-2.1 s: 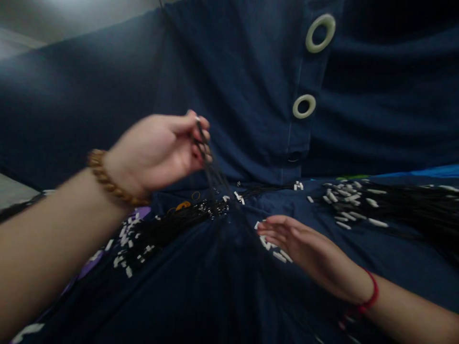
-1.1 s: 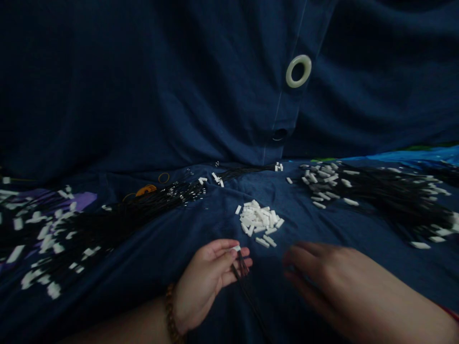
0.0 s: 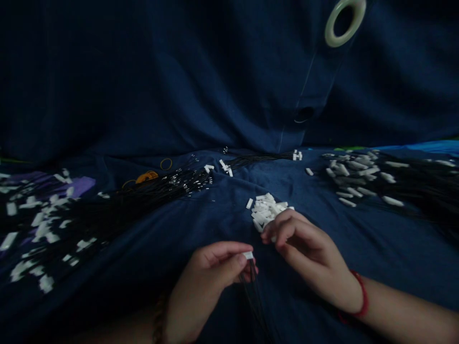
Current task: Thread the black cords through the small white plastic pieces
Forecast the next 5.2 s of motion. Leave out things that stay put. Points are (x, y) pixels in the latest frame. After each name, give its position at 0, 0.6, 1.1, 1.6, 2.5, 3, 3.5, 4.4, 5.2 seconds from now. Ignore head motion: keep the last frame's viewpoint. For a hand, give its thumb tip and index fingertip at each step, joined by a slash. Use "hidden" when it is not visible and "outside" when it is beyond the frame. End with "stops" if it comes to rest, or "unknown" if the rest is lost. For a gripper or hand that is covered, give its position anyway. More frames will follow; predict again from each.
bunch of black cords: (255, 298) (251, 302) (253, 310) (251, 310) (254, 301) (241, 286) (242, 289) (242, 291) (246, 301)
small white plastic piece: (259, 254) (258, 252) (257, 260) (256, 260) (242, 245) (235, 242) (235, 242) (236, 243) (242, 251)
left hand: (249, 254)/(255, 248) (249, 261)/(250, 252) (253, 264)/(248, 251) (252, 264)/(257, 250) (241, 249)/(246, 231) (230, 244)/(237, 229) (229, 245)/(236, 229) (235, 246)/(239, 233) (242, 253)/(249, 238)
right hand: (278, 242)/(278, 249) (265, 257)/(252, 249) (269, 264)/(260, 261) (268, 266)/(259, 260) unknown

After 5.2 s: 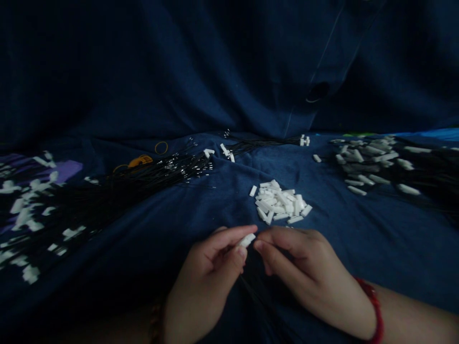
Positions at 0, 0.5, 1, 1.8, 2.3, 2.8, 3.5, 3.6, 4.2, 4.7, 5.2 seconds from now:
bunch of black cords: (252, 294) (264, 308) (255, 312) (261, 311) (266, 339) (261, 322) (255, 299) (255, 300) stops

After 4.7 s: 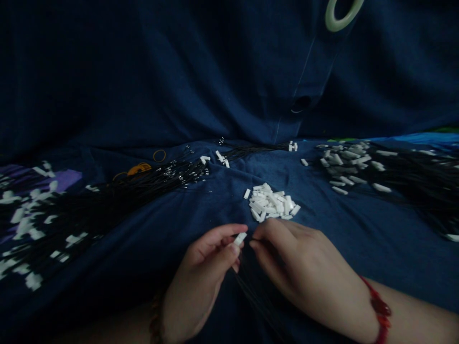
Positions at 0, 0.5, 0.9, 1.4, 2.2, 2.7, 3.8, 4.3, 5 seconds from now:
bunch of black cords: (248, 291) (250, 291) (249, 292) (250, 294) (254, 297) (254, 295) (263, 304) (270, 310) (259, 306)
small white plastic piece: (240, 239) (241, 237) (242, 238) (242, 240) (241, 238) (244, 242) (248, 245) stops
left hand: (241, 244)/(246, 228) (239, 243)/(242, 227) (241, 243)/(244, 228) (242, 244)/(245, 230) (240, 244)/(245, 227) (244, 247)/(249, 231) (247, 251)/(254, 236) (249, 252)/(255, 236) (245, 251)/(254, 234)
right hand: (260, 246)/(259, 249) (282, 259)/(285, 266) (317, 323)/outside (308, 303)/(294, 311) (249, 276)/(246, 285) (259, 271)/(254, 289) unknown

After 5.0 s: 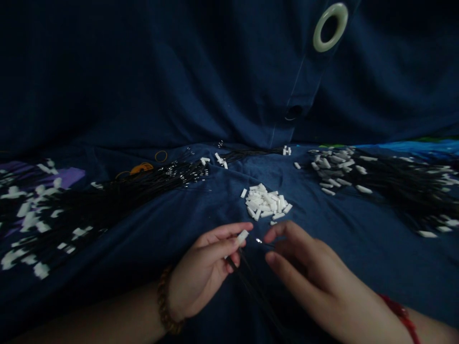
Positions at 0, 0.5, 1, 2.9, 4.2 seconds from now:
bunch of black cords: (252, 285) (254, 281) (254, 284) (257, 284) (261, 295)
left hand: (241, 240)/(249, 226) (240, 237)/(247, 227) (243, 241)/(250, 231) (244, 240)/(251, 226) (248, 248)/(254, 235)
right hand: (273, 252)/(267, 248) (266, 249)/(266, 258) (266, 250)/(268, 261) (284, 293)/(266, 301) (349, 265)/(321, 270)

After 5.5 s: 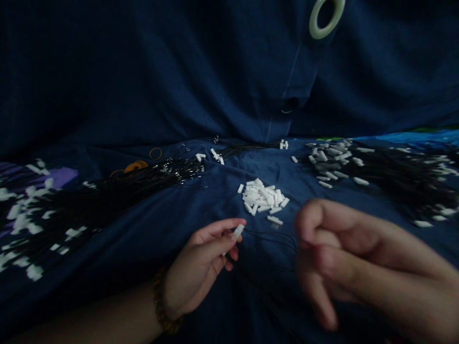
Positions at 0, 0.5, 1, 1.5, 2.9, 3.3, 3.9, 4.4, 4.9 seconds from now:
bunch of black cords: (254, 282) (251, 270) (251, 273) (251, 274) (253, 275) (252, 275) (252, 278) stops
left hand: (239, 237)/(244, 222) (237, 235)/(242, 221) (238, 237)/(243, 222) (237, 236)/(242, 222) (236, 236)/(241, 222) (238, 236)/(242, 221) (243, 239)/(247, 227) (243, 240)/(247, 226) (239, 237)/(238, 209)

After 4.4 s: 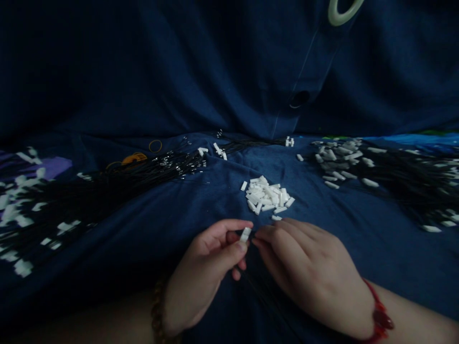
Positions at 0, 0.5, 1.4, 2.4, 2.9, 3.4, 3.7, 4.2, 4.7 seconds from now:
bunch of black cords: (258, 287) (257, 287) (259, 277) (260, 279) (272, 278) (270, 283) (260, 275) stops
left hand: (249, 242)/(253, 227) (245, 239)/(244, 208) (241, 235)/(245, 226) (246, 241)/(252, 233) (243, 237)/(249, 228) stops
right hand: (265, 248)/(262, 249) (319, 220)/(295, 207) unknown

